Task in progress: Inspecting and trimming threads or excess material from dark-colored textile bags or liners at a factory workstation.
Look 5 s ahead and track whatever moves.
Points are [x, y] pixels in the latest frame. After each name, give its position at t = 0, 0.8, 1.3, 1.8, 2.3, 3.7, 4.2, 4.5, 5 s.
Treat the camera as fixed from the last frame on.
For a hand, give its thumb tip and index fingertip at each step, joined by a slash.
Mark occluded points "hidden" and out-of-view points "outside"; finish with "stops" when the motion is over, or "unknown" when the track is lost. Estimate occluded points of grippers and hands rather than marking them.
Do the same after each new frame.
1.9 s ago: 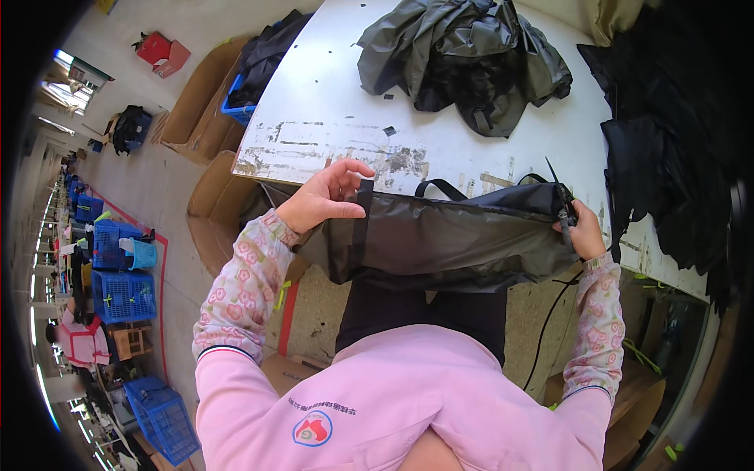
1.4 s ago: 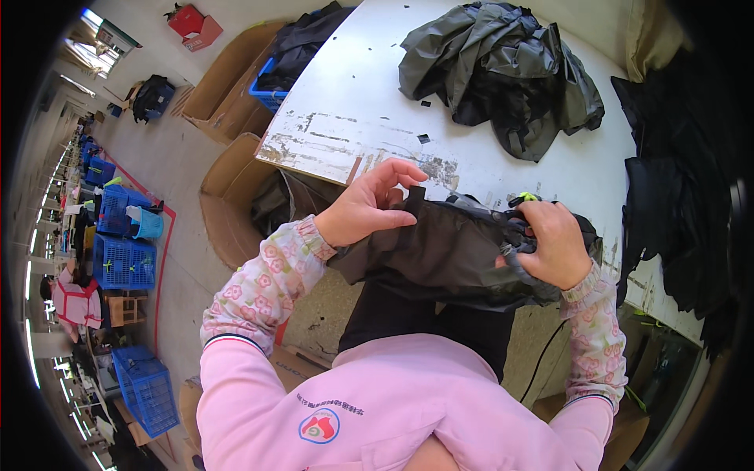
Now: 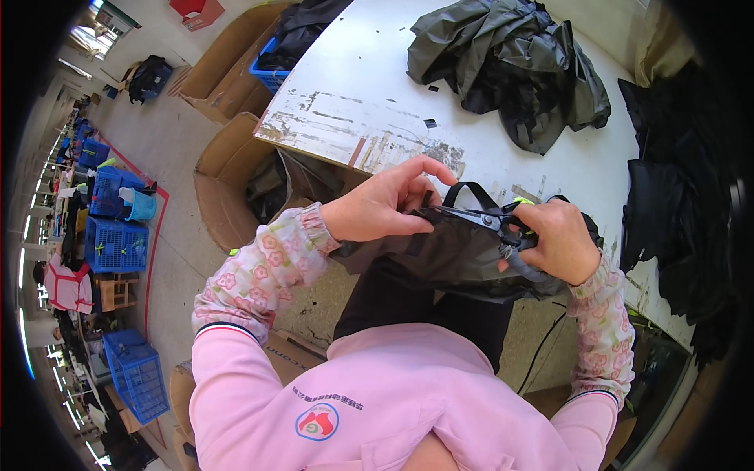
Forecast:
scissors with gray-wrapped handles: [495, 223] [537, 278] [521, 280] [522, 261] [521, 264] [584, 40] [665, 333] [662, 330] [550, 355]
olive and black bag liner: [454, 257] [468, 202] [459, 195] [460, 199] [443, 201] [287, 187] stops
olive and black bag liner: hidden hidden hidden hidden hidden [531, 48] [561, 281] [571, 267] [484, 240]
left hand: [428, 233]/[453, 185] [463, 200]/[477, 187] [449, 263]/[457, 257] [468, 263]/[468, 256] [345, 222]/[351, 225] [320, 146]/[320, 130] [518, 198]/[548, 170] [514, 164]/[523, 152] [343, 306]/[358, 287]
right hand: [509, 259]/[527, 230] [529, 287]/[538, 276] [520, 291]/[524, 282] [511, 278]/[519, 260] [515, 279]/[517, 267] [544, 54]/[558, 52] [614, 357]/[634, 337] [638, 333]/[655, 324] [537, 370]/[547, 355]

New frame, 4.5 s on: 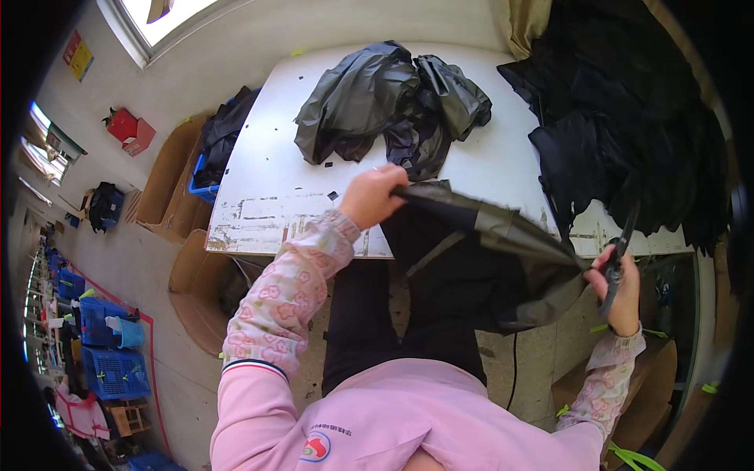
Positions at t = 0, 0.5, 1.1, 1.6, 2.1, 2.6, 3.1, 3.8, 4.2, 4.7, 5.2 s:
scissors with gray-wrapped handles: [616, 259] [510, 341] [460, 275] [480, 349] [547, 205] [489, 190] [506, 203] [501, 254] [510, 273] [504, 277] [522, 268]
olive and black bag liner: [483, 259] [396, 273] [364, 291] [392, 300] [393, 272] [379, 272] [381, 280] [390, 289] [398, 299] [395, 302] [392, 298]
left hand: [401, 200]/[401, 187] [306, 365]/[313, 346] [318, 266]/[312, 255] [383, 231]/[384, 225] [320, 227]/[317, 233] [318, 235]/[321, 223] [325, 239]/[321, 233] [462, 283]/[464, 272] [462, 289]/[467, 279] [462, 291]/[467, 280] [460, 278]/[463, 267]
right hand: [591, 277]/[604, 260] [503, 359]/[507, 342] [455, 295]/[468, 283] [475, 350]/[486, 339] [531, 213]/[540, 207] [478, 206]/[487, 192] [490, 224]/[498, 212] [490, 280]/[503, 259] [527, 302]/[539, 268] [521, 308]/[536, 278] [524, 302]/[540, 278]

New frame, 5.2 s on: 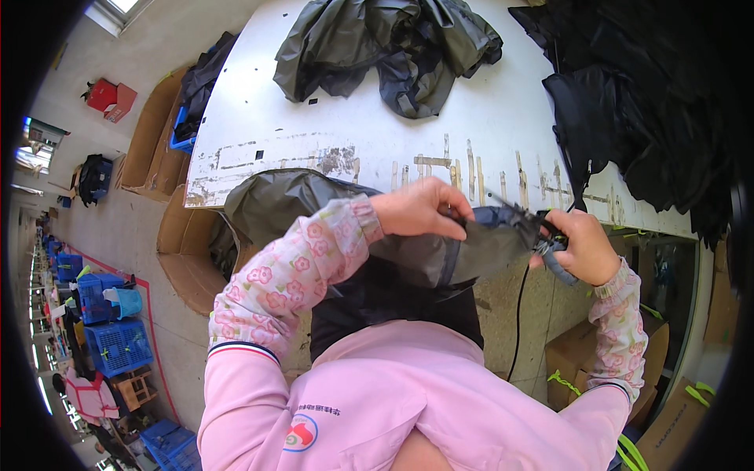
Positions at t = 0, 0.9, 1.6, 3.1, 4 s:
scissors with gray-wrapped handles: [534, 228] [515, 213] [559, 220] [508, 237] [473, 250]
olive and black bag liner: [383, 253] [351, 173] [374, 198] [381, 213] [355, 230]
left hand: [462, 234]/[467, 221] [398, 195]/[406, 184] [412, 220]/[424, 207] [438, 246]/[447, 238] [287, 272]/[276, 269]
right hand: [534, 267]/[554, 242] [495, 221]/[506, 218] [508, 238]/[527, 232] [523, 257]/[538, 232] [468, 265]/[471, 245]

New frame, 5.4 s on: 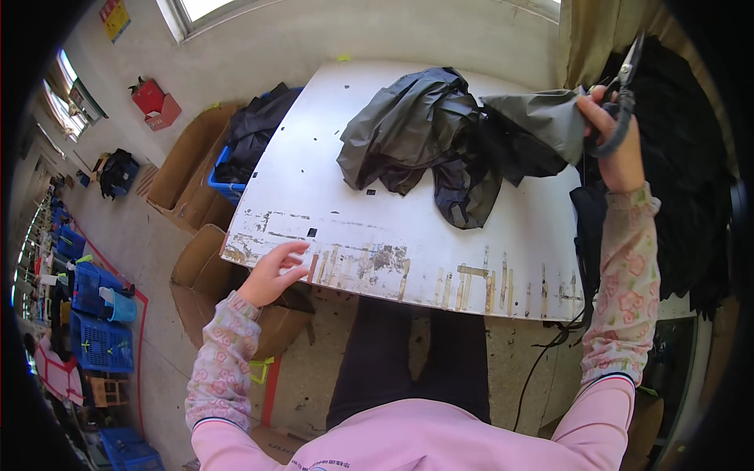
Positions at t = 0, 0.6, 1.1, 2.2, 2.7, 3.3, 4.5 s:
scissors with gray-wrapped handles: [621, 94] hidden hidden hidden [545, 347] [529, 359] [539, 330]
olive and black bag liner: [530, 132] [661, 291] [618, 231] [414, 379] [399, 335] [414, 348] [417, 351]
left hand: [306, 274]/[304, 247] [531, 222]/[532, 152] [447, 250]/[468, 209] [170, 350]/[164, 330] [357, 380]/[360, 361] [402, 290]/[410, 277] [376, 308]/[375, 297]
right hand: [584, 104]/[590, 100] [715, 257]/[722, 234] [613, 211]/[617, 194] [668, 294]/[685, 278] [530, 367]/[538, 352] [512, 367]/[523, 358] [522, 352]/[531, 337]

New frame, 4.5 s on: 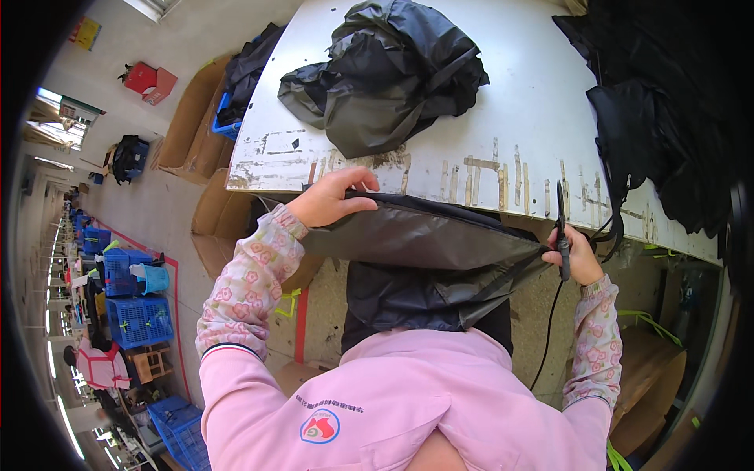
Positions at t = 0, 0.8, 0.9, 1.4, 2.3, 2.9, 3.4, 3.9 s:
scissors with gray-wrapped handles: [562, 235] [560, 242] [560, 244] [559, 239] [457, 237] [517, 226] [518, 221] [513, 229]
olive and black bag liner: [424, 253] [440, 263] [431, 263] [424, 266] [402, 277] [414, 256] [416, 254] [421, 261]
left hand: [374, 206]/[372, 195] [380, 202]/[378, 200] [379, 203]/[381, 198] [387, 232]/[384, 222] [402, 246]/[407, 238] [382, 210]/[384, 204] [386, 190]/[386, 188] [424, 216]/[423, 201]
right hand: [543, 261]/[553, 244] [544, 269]/[551, 251] [544, 268]/[552, 251] [543, 258]/[553, 245] [469, 272]/[483, 233] [505, 244]/[516, 226] [506, 253]/[513, 237] [500, 250]/[510, 235]

